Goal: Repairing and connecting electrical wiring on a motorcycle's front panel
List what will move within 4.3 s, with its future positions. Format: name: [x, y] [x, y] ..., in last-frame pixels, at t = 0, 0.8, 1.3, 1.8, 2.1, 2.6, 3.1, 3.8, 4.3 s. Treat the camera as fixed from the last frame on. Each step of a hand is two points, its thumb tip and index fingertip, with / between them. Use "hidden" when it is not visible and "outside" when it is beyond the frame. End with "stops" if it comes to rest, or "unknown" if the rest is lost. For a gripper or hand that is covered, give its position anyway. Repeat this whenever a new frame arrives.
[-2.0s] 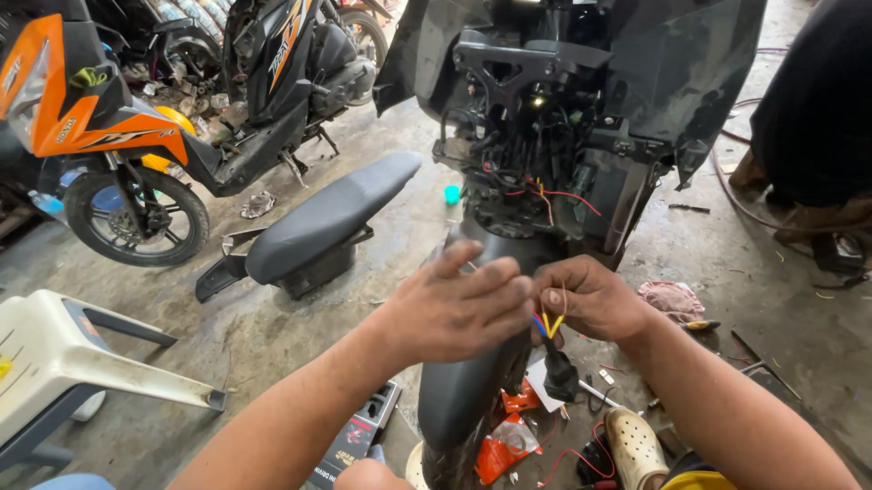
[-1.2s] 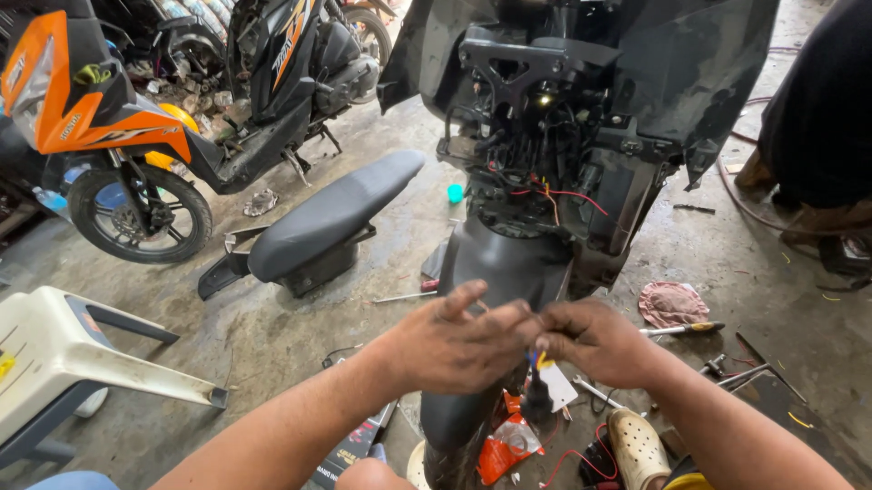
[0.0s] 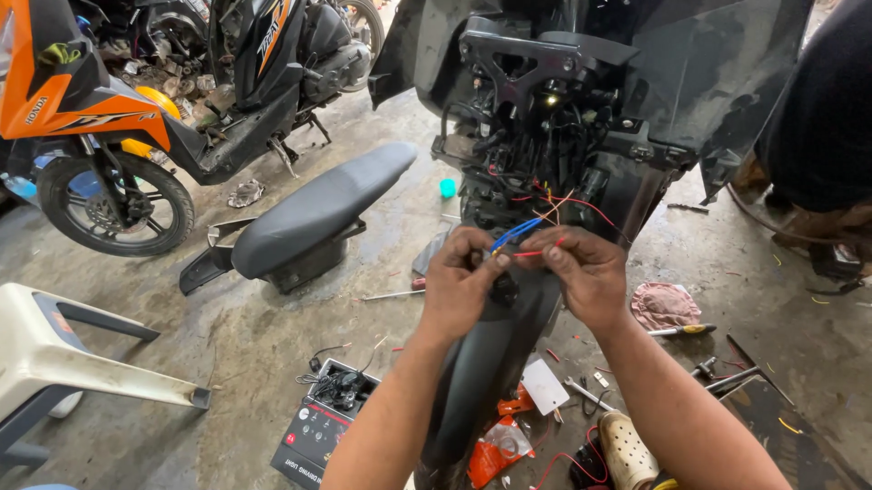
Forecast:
relay harness with blue, red and yellow wires: [514, 240] [519, 253] [483, 240] [502, 253] stops
short red motorcycle wire: [519, 199] [519, 199] [519, 199] [519, 199] [519, 199] [519, 199] [526, 178] [505, 173] [515, 167]
left hand: [508, 256]/[496, 251] [512, 259]/[502, 256] [488, 244]/[489, 243] [508, 157]/[512, 162] [476, 167]/[499, 174] [510, 165]/[508, 161] [511, 175]/[510, 170] [523, 202]/[504, 179] [507, 175]/[513, 164]
right hand: [547, 247]/[545, 249] [523, 260]/[525, 258] [530, 249]/[525, 244] [540, 268]/[535, 231] [561, 254]/[551, 230] [575, 170]/[560, 158] [550, 208]/[527, 200] [520, 175]/[520, 172] [530, 168]/[529, 171]

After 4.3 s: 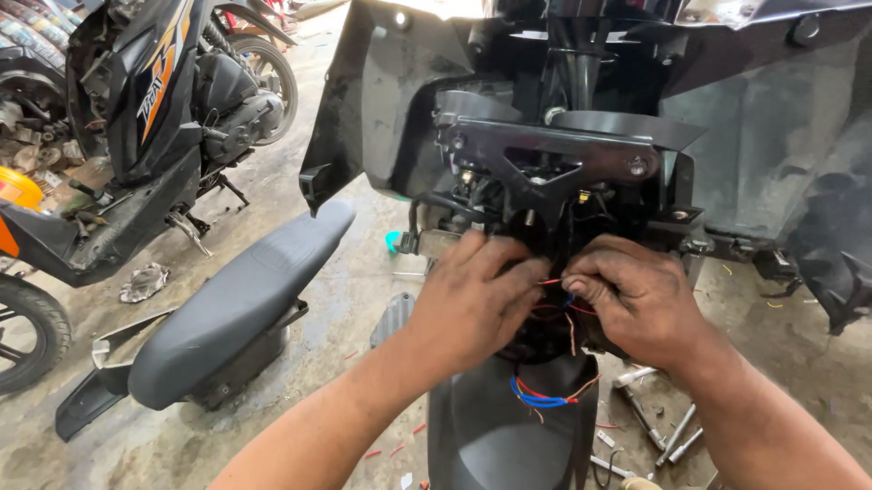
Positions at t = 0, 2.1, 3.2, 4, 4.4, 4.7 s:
small metal wire cutter: hidden hidden hidden [578, 269] [568, 271] [560, 274]
right hand: [566, 277]/[563, 280] outside unknown

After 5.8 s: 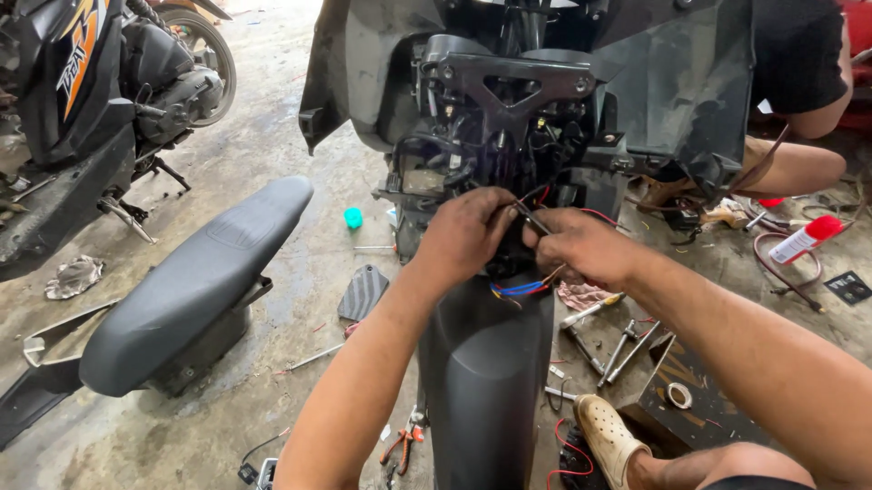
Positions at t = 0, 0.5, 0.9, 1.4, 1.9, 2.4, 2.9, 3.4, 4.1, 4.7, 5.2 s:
left hand: [514, 210]/[517, 199] [516, 220]/[513, 208] [522, 220]/[497, 214] [524, 220]/[501, 217] [522, 217]/[500, 219] [515, 232]/[495, 216] [488, 264]/[484, 175] [461, 473]/[440, 454] [524, 434]/[519, 422] [507, 436]/[499, 432] [505, 439]/[499, 432]
right hand: [536, 258]/[530, 251] [538, 268]/[537, 260] [540, 264]/[531, 254] [534, 267]/[525, 255] [534, 264]/[524, 252] [535, 269]/[527, 269] [638, 317]/[629, 296] [730, 406]/[734, 399] [560, 201]/[536, 182] [550, 228]/[543, 220] [554, 196]/[549, 190]

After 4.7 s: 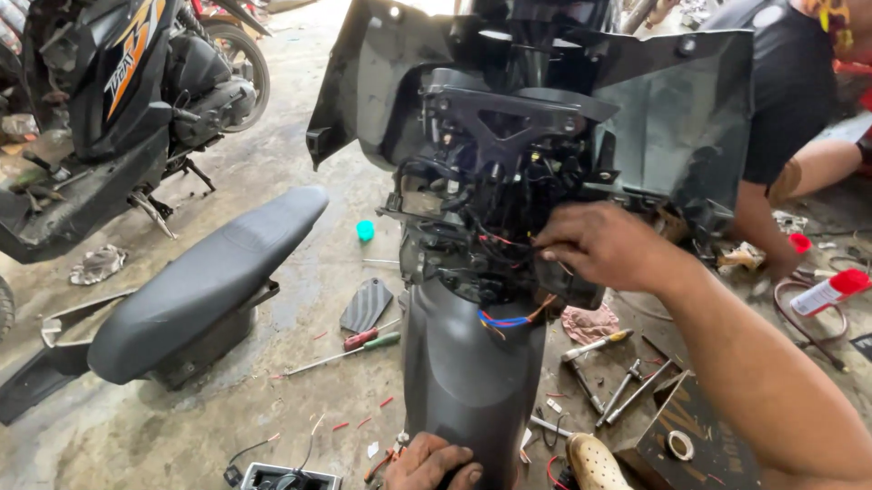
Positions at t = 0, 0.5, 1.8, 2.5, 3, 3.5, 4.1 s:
relay harness with blue, red and yellow wires: [507, 320] [507, 320] [527, 334] [512, 292] [473, 363] [474, 313] [466, 295]
left hand: [481, 461]/[473, 455] [480, 465]/[474, 456] [519, 336]/[518, 324] [509, 276]/[501, 267] [470, 276]/[483, 274] [492, 235]/[496, 227] [503, 239]/[504, 236]
right hand: [541, 255]/[535, 246] [547, 224]/[544, 217] [515, 312]/[517, 310] [508, 317]/[516, 298] [487, 376]/[480, 377] [525, 240]/[524, 219] [526, 226]/[522, 217]

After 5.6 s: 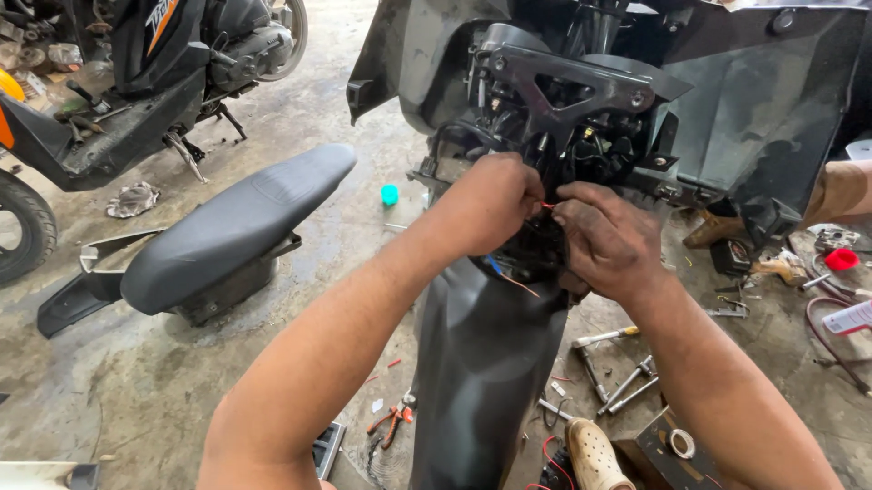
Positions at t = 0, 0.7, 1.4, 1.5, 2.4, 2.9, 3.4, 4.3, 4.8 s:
right hand: [558, 211]/[554, 213] [556, 203]/[555, 204] [552, 205]/[552, 200] [552, 208]/[550, 199] [558, 218]/[590, 190] [560, 206]/[559, 201] [554, 211]/[555, 200] [550, 201]/[550, 196] [555, 199]/[557, 208]

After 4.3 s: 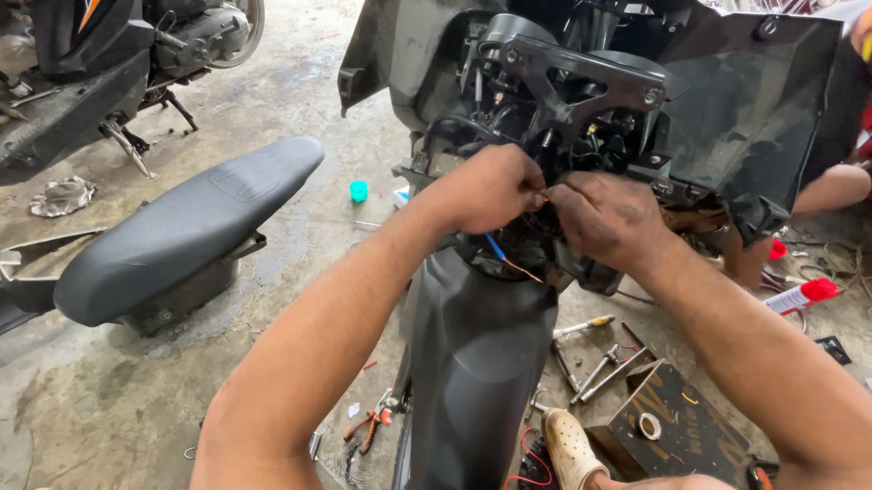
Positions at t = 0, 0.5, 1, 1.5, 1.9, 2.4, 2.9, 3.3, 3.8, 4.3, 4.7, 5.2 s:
relay harness with blue, red and yellow wires: [495, 246] [494, 259] [503, 260] [498, 262] [494, 264] [496, 260] [493, 264] [494, 265] [501, 261] [493, 264] [493, 263] [504, 263]
right hand: [549, 196]/[547, 191] [550, 194]/[551, 203] [569, 201]/[581, 186] [550, 210]/[548, 204] [553, 198]/[555, 203] [564, 194]/[559, 189] [547, 208]/[551, 199] [555, 197]/[557, 200] [569, 208]/[578, 213] [550, 215]/[553, 210] [545, 199]/[551, 195] [570, 205]/[588, 199]

